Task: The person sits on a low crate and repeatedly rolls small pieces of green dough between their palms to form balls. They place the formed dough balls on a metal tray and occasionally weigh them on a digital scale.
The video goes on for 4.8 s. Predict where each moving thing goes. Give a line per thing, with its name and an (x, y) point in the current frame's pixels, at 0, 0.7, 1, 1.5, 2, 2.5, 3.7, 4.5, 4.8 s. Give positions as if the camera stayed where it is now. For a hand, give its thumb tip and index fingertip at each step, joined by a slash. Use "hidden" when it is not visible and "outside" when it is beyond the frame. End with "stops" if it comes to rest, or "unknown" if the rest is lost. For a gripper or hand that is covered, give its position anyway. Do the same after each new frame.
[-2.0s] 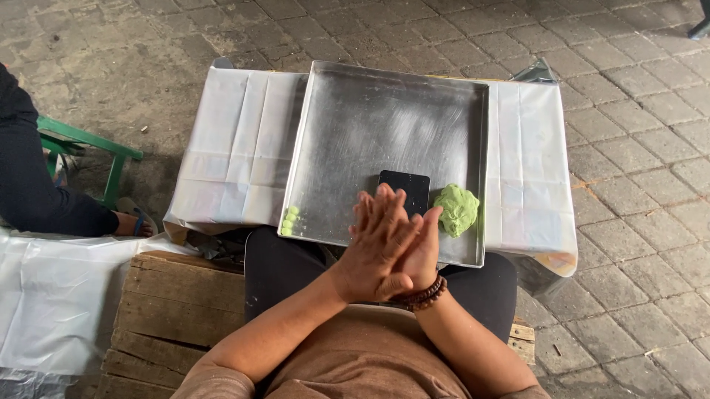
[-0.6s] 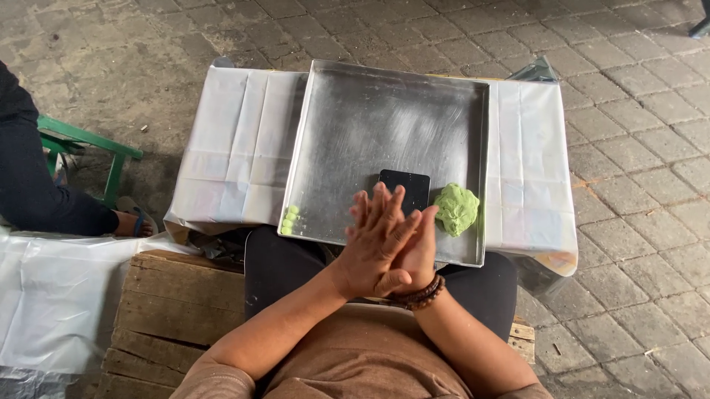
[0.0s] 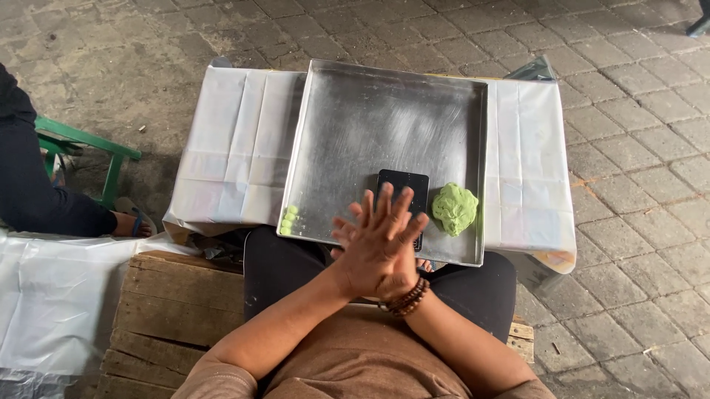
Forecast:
left hand: (417, 285)/(430, 217) (416, 284)/(428, 217) (423, 296)/(434, 224) (416, 282)/(421, 215) (424, 304)/(437, 235) (413, 277)/(418, 209) (419, 297)/(428, 229) (421, 301)/(436, 232) (423, 304)/(437, 235)

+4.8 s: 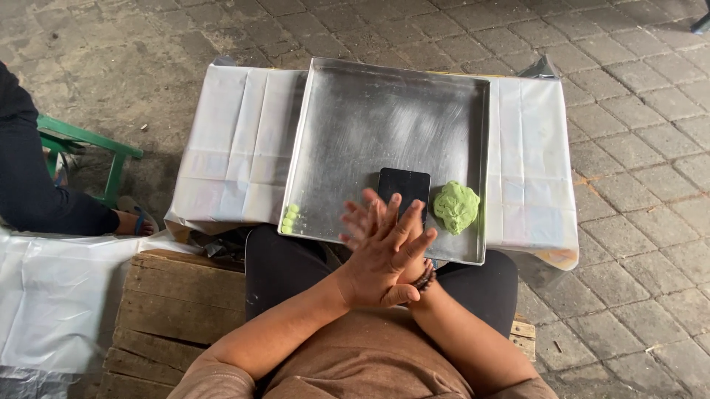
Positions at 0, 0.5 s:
left hand: (424, 302)/(437, 233) (415, 278)/(422, 211)

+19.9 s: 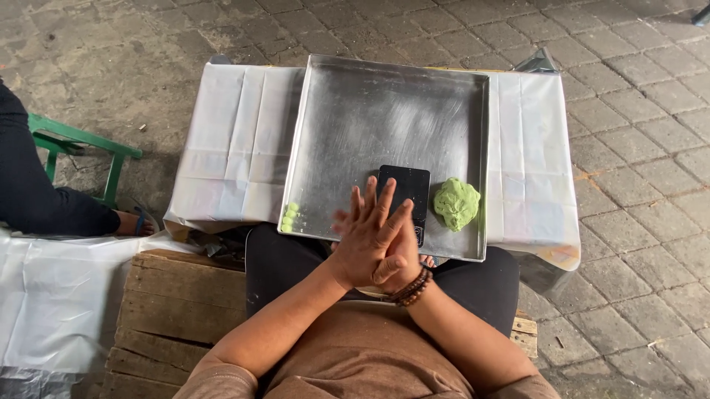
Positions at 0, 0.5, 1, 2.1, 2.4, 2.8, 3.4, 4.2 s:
left hand: (412, 267)/(414, 204) (416, 270)/(418, 206) (423, 280)/(428, 213) (418, 278)/(423, 212) (421, 284)/(428, 218) (422, 284)/(428, 217) (412, 271)/(413, 207) (405, 259)/(402, 197)

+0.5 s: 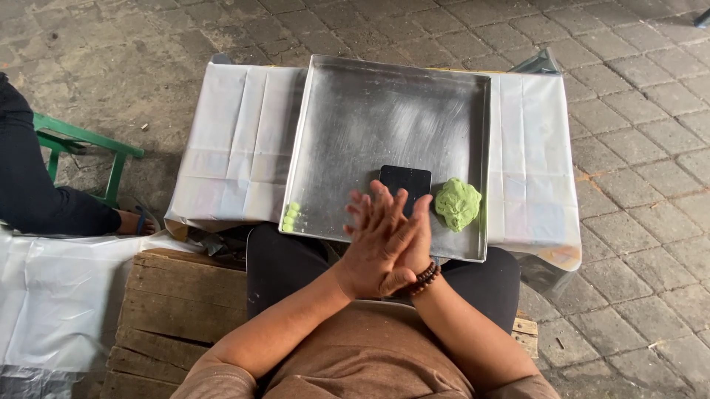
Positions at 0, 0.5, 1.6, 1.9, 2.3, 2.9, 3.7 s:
small green dough piece: (386, 250) (379, 253) (376, 254) (383, 256) (383, 256) (380, 245) (371, 240)
left hand: (416, 271)/(417, 207) (423, 281)/(427, 214) (417, 279)/(422, 213) (421, 285)/(427, 219) (421, 285)/(427, 218) (411, 271)/(412, 208) (405, 260)/(401, 198)
right hand: (421, 287)/(427, 217) (420, 275)/(416, 208) (423, 238)/(396, 190) (428, 229)/(396, 187) (428, 218)/(391, 185) (422, 206)/(380, 185) (404, 190)/(356, 184)

